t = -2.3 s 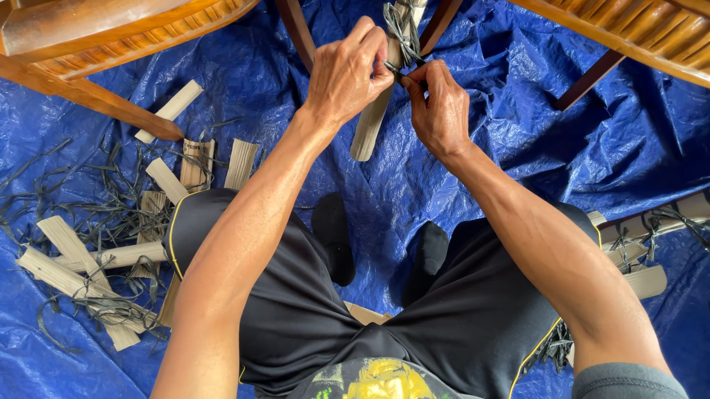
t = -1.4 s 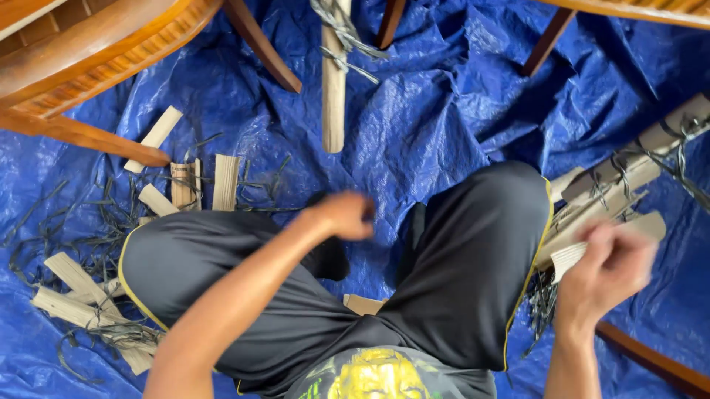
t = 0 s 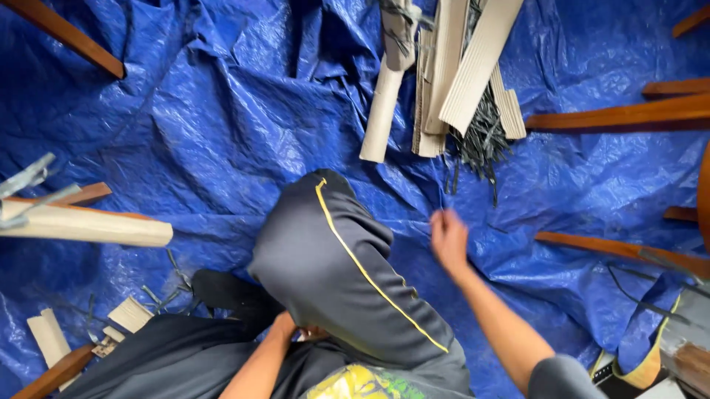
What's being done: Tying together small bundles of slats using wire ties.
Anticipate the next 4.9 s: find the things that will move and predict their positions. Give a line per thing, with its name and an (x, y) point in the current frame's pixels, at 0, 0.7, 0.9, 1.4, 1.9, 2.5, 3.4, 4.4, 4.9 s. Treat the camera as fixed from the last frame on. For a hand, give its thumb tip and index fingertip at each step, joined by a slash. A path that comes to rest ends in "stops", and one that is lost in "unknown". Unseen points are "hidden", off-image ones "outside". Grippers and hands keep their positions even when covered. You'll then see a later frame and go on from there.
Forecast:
gray plastic tie strip: hidden (516, 148) (523, 178) (385, 329) outside (267, 103) (129, 213) (123, 237) (123, 235)
left hand: (309, 363)/(304, 335) (304, 289)/(298, 273) (298, 276)/(292, 263) (309, 369)/(286, 353) outside (13, 232)/outside (94, 249)/(94, 254) (129, 223)/(153, 229) (108, 248)/(132, 254)
right hand: (437, 214)/(436, 220) (519, 152)/(519, 159) (526, 184)/(517, 188) (392, 349)/(399, 346) outside (195, 93)/(190, 100) (153, 220)/(182, 221) (118, 235)/(116, 233) (119, 229)/(122, 219)

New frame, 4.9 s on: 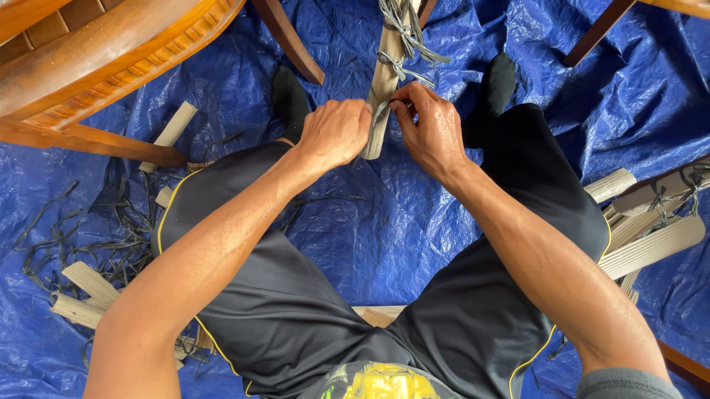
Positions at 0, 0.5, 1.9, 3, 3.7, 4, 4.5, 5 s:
gray plastic tie strip: (382, 109) (375, 109) (377, 111) (384, 86) (382, 89) (378, 90) (372, 93) (377, 96)
left hand: (365, 105)/(358, 122) (389, 129)/(377, 133) (369, 97)/(375, 93) (335, 76)/(347, 81) (338, 77)/(350, 74) (326, 73)/(336, 68) (328, 68)/(336, 66) (365, 75)/(363, 81)
right hand: (394, 104)/(399, 101) (386, 105)/(383, 96) (384, 110)/(375, 106) (422, 86)/(424, 97) (423, 84)/(423, 95) (417, 105)/(405, 142) (391, 95)/(398, 101) (395, 100)/(397, 99)

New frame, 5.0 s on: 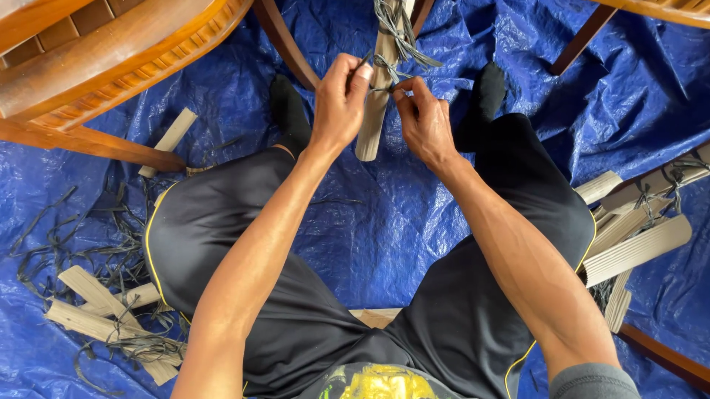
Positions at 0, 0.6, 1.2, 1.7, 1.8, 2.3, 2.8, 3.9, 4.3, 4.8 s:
left hand: (367, 67)/(365, 73) (379, 88)/(374, 95) (377, 91)/(381, 92) (378, 94)/(378, 93) (380, 95)/(379, 94) (380, 99)/(371, 92) (381, 99)/(378, 96) (371, 83)/(370, 83) (368, 82)/(365, 84) (373, 82)/(373, 76)
right hand: (398, 93)/(399, 92) (400, 93)/(400, 101) (384, 110)/(378, 117) (390, 98)/(391, 106) (389, 96)/(388, 104) (396, 85)/(387, 106) (394, 86)/(390, 102) (402, 94)/(407, 95) (405, 96)/(411, 97) (410, 97)/(415, 95)

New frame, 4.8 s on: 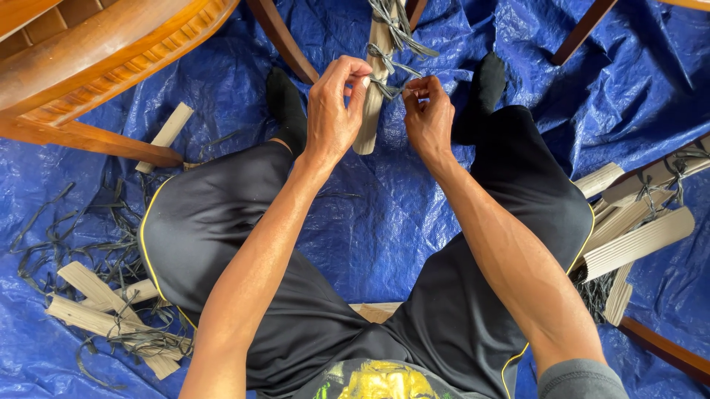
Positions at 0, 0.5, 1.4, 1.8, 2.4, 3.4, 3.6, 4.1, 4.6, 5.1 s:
gray plastic tie strip: (383, 86) (352, 106) stops
gray plastic tie strip: hidden hidden hidden hidden (557, 307) (500, 246) (435, 218) (401, 168) (357, 155) (364, 125)
left hand: (366, 77)/(366, 70) (227, 202)/(222, 194) (273, 184)/(267, 186) (317, 204)/(314, 201) (415, 138)/(403, 144) (477, 247)/(475, 253) (442, 225)/(449, 237) (389, 226)/(385, 239) (332, 143)/(331, 132) (333, 100)/(351, 103)
right hand: (406, 91)/(410, 89) (433, 138)/(430, 135) (556, 271)/(560, 271) (489, 245)/(490, 238) (559, 307)/(562, 307) (467, 279)/(467, 282) (423, 265)/(424, 262) (411, 179)/(401, 180) (367, 150)/(362, 152) (360, 120)/(356, 120)

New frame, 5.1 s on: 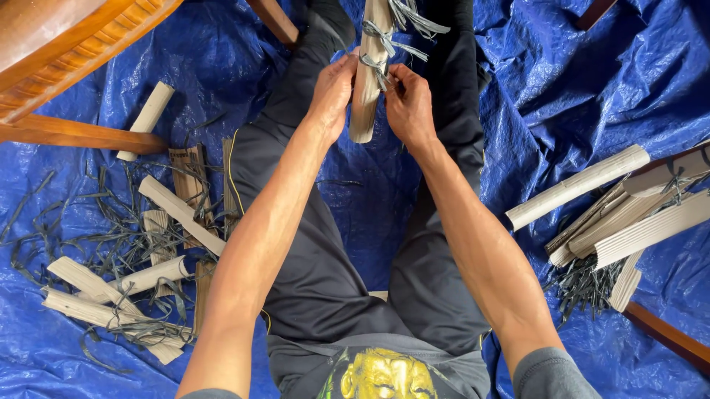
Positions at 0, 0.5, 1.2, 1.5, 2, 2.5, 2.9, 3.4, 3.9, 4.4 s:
gray plastic tie strip: (388, 84) (345, 77) (377, 91) (374, 91) (376, 88) (357, 94) (374, 99) (374, 98) (374, 89) (368, 85)
left hand: (355, 52)/(375, 57) (350, 69)/(353, 62) (376, 106)/(382, 87) (371, 101)/(376, 91) (374, 108)/(370, 100) (391, 111)/(389, 102) (363, 94)/(373, 84) (371, 103)/(363, 100) (366, 94)/(369, 94) (322, 84)/(326, 82)
right hand: (385, 79)/(379, 79) (397, 85)/(398, 92) (380, 105)/(386, 103) (414, 93)/(401, 89) (385, 93)/(387, 86) (379, 101)/(371, 86) (380, 99)/(376, 97) (388, 110)/(382, 97) (384, 98)/(395, 99) (400, 84)/(403, 91)

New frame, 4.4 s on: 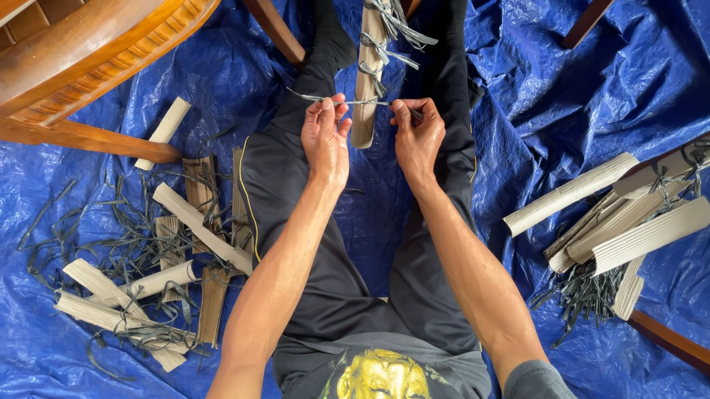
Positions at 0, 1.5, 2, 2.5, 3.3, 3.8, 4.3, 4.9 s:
left hand: (325, 102)/(328, 100) (371, 103)/(361, 108) (371, 104)/(374, 108) (373, 110)/(374, 108) (366, 105)/(367, 105) (359, 104)/(363, 99) (369, 110)/(362, 107) (365, 111)/(345, 111)
right hand: (397, 101)/(399, 107) (393, 100)/(392, 111) (380, 118)/(376, 128) (381, 112)/(378, 115) (373, 114)/(374, 103) (366, 112)/(373, 110) (375, 102)/(376, 114) (395, 94)/(392, 104)

